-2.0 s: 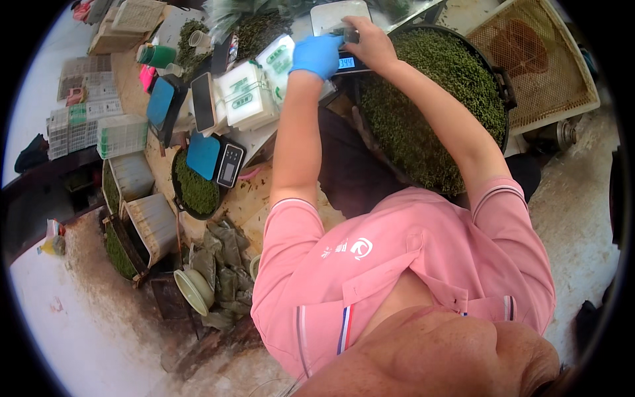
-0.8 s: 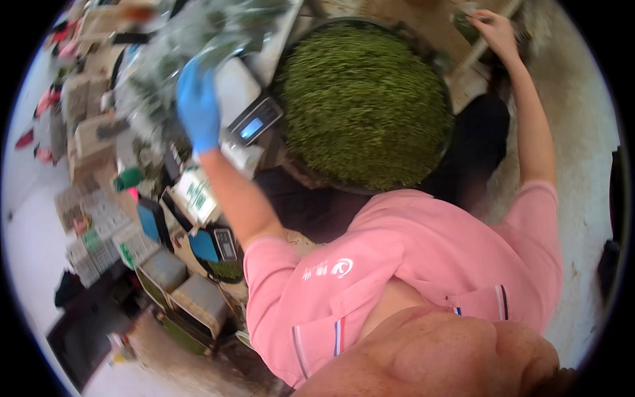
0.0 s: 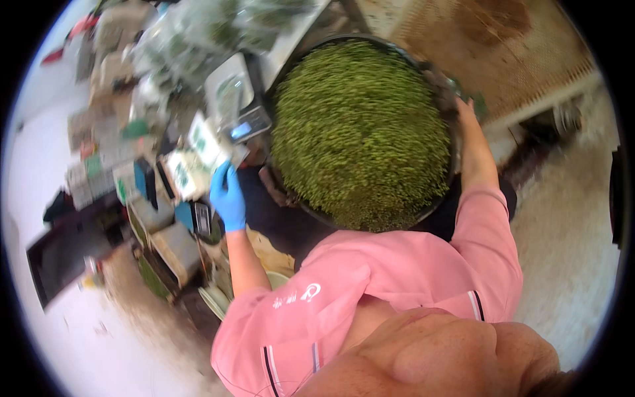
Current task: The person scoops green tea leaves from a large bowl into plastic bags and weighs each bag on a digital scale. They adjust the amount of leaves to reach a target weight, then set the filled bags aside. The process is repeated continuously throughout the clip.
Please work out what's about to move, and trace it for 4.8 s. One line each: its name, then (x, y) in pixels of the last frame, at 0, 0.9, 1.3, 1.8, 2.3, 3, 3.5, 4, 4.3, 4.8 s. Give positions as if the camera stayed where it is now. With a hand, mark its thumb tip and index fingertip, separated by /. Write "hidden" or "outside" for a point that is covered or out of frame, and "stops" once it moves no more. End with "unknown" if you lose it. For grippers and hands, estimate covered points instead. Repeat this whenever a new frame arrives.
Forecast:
small clear bag of tea leaves: (230, 96) (239, 90) (247, 86) (238, 100) (233, 97) (221, 101) (227, 103) (234, 92) (240, 99) (240, 74)
left hand: (230, 170)/(226, 162) (246, 107)/(245, 107) (252, 99)/(254, 97) (244, 112)/(240, 107) (246, 104)/(246, 100) (253, 133)/(250, 124) (230, 135)/(226, 128) (245, 113)/(243, 100) (235, 116)/(240, 109) (203, 157)/(199, 144)
right hand: (450, 103)/(445, 91) (483, 112)/(482, 100) (405, 135)/(400, 124) (249, 136)/(240, 130) (239, 115)/(231, 107) (241, 117)/(234, 112) (255, 103)/(240, 95) (247, 104)/(244, 101) (242, 113)/(232, 93) (248, 83)/(248, 79)

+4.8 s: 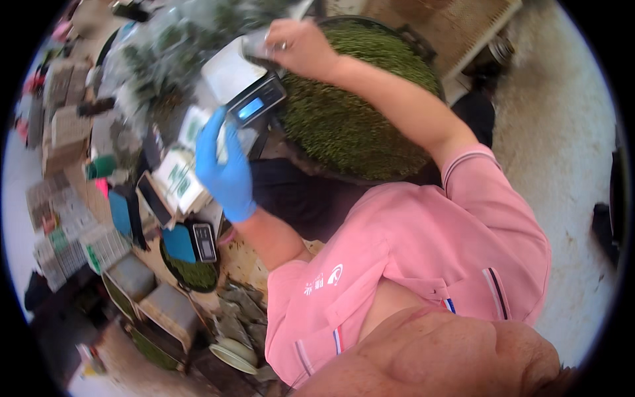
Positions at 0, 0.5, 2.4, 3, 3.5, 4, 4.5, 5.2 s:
small clear bag of tea leaves: (258, 46) (423, 39) hidden hidden hidden hidden hidden hidden
small clear bag of tea leaves: hidden hidden (206, 60) (233, 82) (233, 82) (228, 75) (228, 83) (227, 87)
left hand: (230, 128)/(222, 114) (245, 146)/(242, 140) (211, 66)/(185, 59) (254, 141)/(241, 133) (260, 115)/(244, 103) (249, 101)/(236, 88) (296, 117)/(281, 103) (300, 127)/(290, 116)
right hand: (270, 50)/(269, 47) (426, 38)/(424, 36) unknown

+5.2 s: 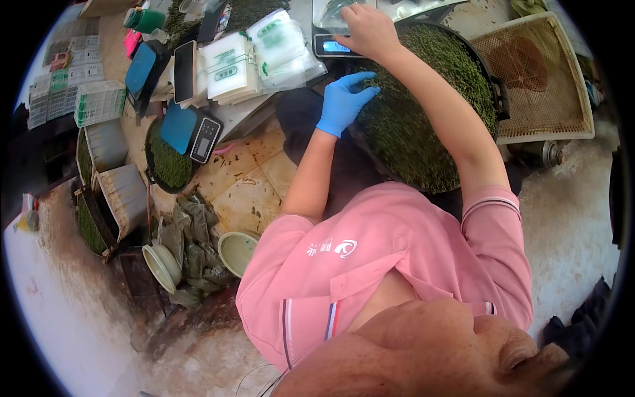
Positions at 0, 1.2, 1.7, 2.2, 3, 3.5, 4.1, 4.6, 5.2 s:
small clear bag of tea leaves: (337, 14) (346, 11) (352, 14) (352, 14) (349, 13) (342, 24) (342, 23) (332, 20) (354, 15)
left hand: (373, 90)/(369, 76) (338, 25)/(330, 13) (325, 53)/(317, 41) (330, 48)/(323, 33) (337, 25)/(329, 22) (340, 38)/(333, 29) (337, 38)/(330, 31) (316, 31)/(315, 27) (350, 62)/(348, 56)
right hand: (342, 31)/(349, 19) (349, 22)/(350, 20) (397, 29)/(398, 25) (384, 33)/(385, 24) (364, 25)/(363, 20) (357, 34)/(343, 21) (352, 34)/(349, 21) (353, 30)/(351, 21) (413, 41)/(409, 33)

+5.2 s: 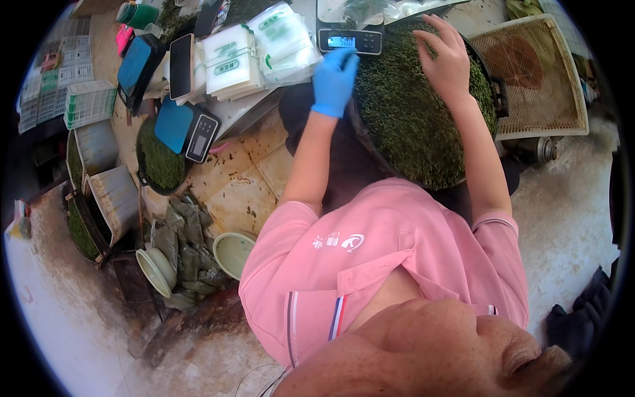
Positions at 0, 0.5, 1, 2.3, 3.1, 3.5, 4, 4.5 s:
left hand: (355, 58)/(353, 52) (335, 29)/(329, 27) (338, 20)/(335, 15) (325, 35)/(323, 32) (380, 68)/(377, 64) (380, 70)/(375, 66) (370, 71)/(366, 69) (323, 18)/(318, 18)
right hand: (421, 39)/(417, 31) (435, 48)/(435, 43) (440, 64)/(440, 59) (469, 92)/(471, 87) (481, 105)/(483, 99) (479, 105)/(481, 100) (481, 108)/(484, 103) (483, 109)/(484, 103)

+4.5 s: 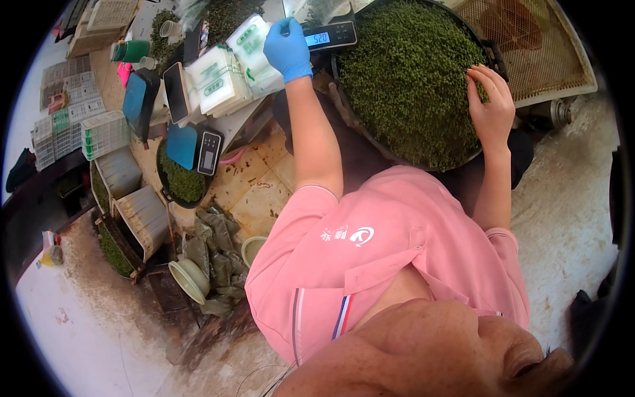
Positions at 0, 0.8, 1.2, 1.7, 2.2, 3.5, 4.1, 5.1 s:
small clear bag of tea leaves: (317, 11) (317, 11) (317, 11) (317, 11) (317, 11) (304, 13) (310, 11) (514, 70)
left hand: (293, 20)/(291, 20) (307, 45)/(300, 45) (310, 37)/(304, 38) (293, 33)/(288, 32) (307, 40)/(305, 40) (296, 29)/(307, 20) (305, 29)/(314, 19) (298, 74)/(296, 68)
right hand: (472, 78)/(472, 71) (460, 71)/(460, 64) (461, 72)/(460, 65) (462, 74)/(462, 67) (455, 73)/(456, 66) (308, 24)/(309, 4) (310, 26)/(312, 7) (513, 60)/(511, 57)

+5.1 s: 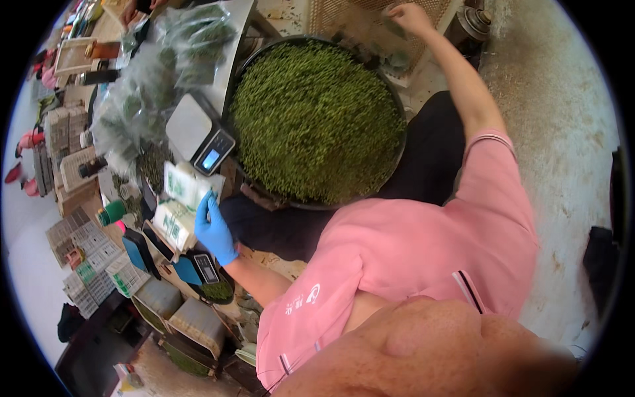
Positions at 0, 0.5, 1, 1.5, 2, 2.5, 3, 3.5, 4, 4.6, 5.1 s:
small clear bag of tea leaves: (394, 25) (345, 41) hidden hidden hidden hidden hidden hidden hidden hidden hidden
small clear bag of tea leaves: hidden hidden hidden hidden hidden (153, 156) (162, 170) stops
left hand: (211, 204)/(209, 197) (215, 216)/(211, 210) (217, 201)/(214, 196) (149, 130)/(146, 128) (137, 96)/(138, 99) (144, 168)/(144, 166) (150, 180)/(150, 177) stops
right hand: (386, 16)/(383, 14) (354, 43)/(346, 41) (360, 23)/(359, 16) (427, 56)/(426, 46) (429, 79)/(430, 77) (217, 144)/(217, 108) (229, 134)/(217, 97) (229, 134)/(216, 95) (232, 131)/(220, 93) (214, 124)/(218, 94) (210, 101)/(208, 93)

